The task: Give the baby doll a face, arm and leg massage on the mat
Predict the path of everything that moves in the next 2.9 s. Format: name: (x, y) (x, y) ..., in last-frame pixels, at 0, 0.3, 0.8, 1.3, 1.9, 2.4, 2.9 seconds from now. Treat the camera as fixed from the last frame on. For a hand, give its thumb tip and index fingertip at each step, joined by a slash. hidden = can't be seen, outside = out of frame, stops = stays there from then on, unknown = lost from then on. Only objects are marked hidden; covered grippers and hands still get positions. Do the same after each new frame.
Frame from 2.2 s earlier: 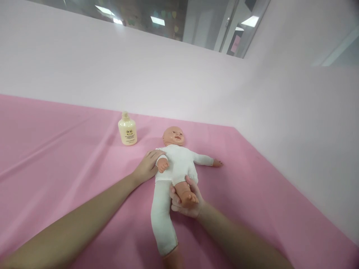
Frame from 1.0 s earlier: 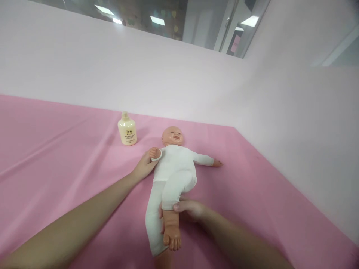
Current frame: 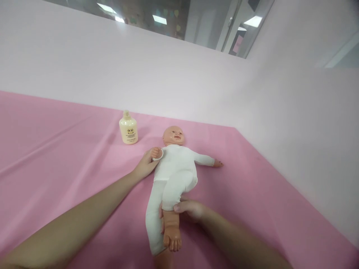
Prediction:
left hand: (162, 157)/(163, 153) (162, 157)/(163, 152) (162, 157)/(164, 153) (162, 158)/(164, 152) (162, 162)/(166, 154) (148, 147)/(147, 143) (157, 157)/(162, 150)
right hand: (174, 207)/(161, 214) (172, 205)/(160, 216) (174, 207)/(161, 213) (175, 206)/(162, 213) (187, 175)/(174, 194) unknown

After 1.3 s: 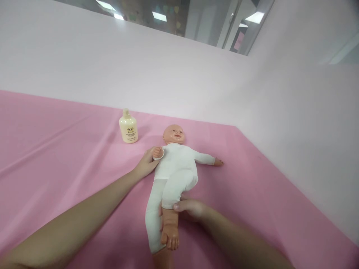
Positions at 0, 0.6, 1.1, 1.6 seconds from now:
left hand: (162, 156)/(164, 151) (163, 161)/(167, 152) (148, 146)/(147, 142) (158, 156)/(162, 149)
right hand: (175, 205)/(163, 211) (187, 174)/(174, 193) unknown

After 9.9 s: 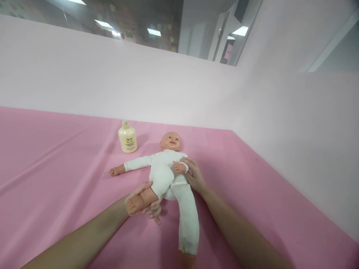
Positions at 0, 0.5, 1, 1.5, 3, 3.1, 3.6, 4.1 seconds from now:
right hand: (184, 170)/(182, 161) (198, 160)/(197, 156) (196, 160)/(196, 154) (185, 170)/(181, 161) (186, 169)/(183, 160) (187, 170)/(182, 160) (186, 166)/(185, 157) (191, 164)/(189, 158)

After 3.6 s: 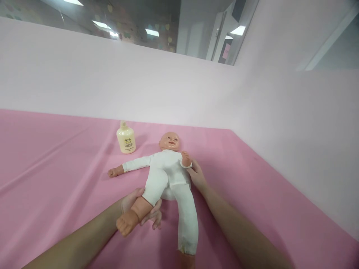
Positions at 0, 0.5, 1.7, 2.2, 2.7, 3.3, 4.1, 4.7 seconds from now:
left hand: (144, 187)/(149, 214) (142, 209)/(151, 224) (141, 217)/(160, 237) (141, 221)/(163, 240) (141, 222)/(159, 242) (142, 219)/(162, 227) (147, 223)/(169, 230) (151, 221)/(170, 225)
right hand: (185, 166)/(184, 157) (190, 164)/(188, 158) (186, 165)/(186, 156) (186, 165)/(186, 156) (186, 165)/(186, 156) (186, 164)/(186, 157) (191, 160)/(187, 158) (195, 160)/(196, 152)

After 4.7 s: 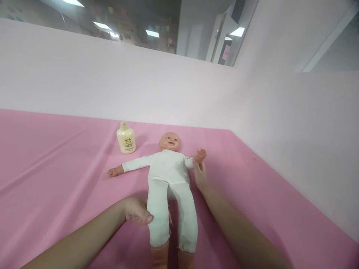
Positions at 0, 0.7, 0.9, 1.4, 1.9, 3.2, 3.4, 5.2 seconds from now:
left hand: (150, 220)/(170, 224) (149, 222)/(170, 222) (148, 224)/(171, 222) (149, 224)/(171, 221) (149, 227)/(168, 221) (149, 225)/(165, 224) (151, 224)/(166, 226) (149, 228)/(165, 225)
right hand: (194, 160)/(195, 152) (190, 161)/(186, 157) (188, 162)/(186, 158) (187, 163)/(186, 157) (187, 162)/(187, 158) (187, 163)/(186, 157) (184, 165)/(186, 157) (188, 164)/(185, 165)

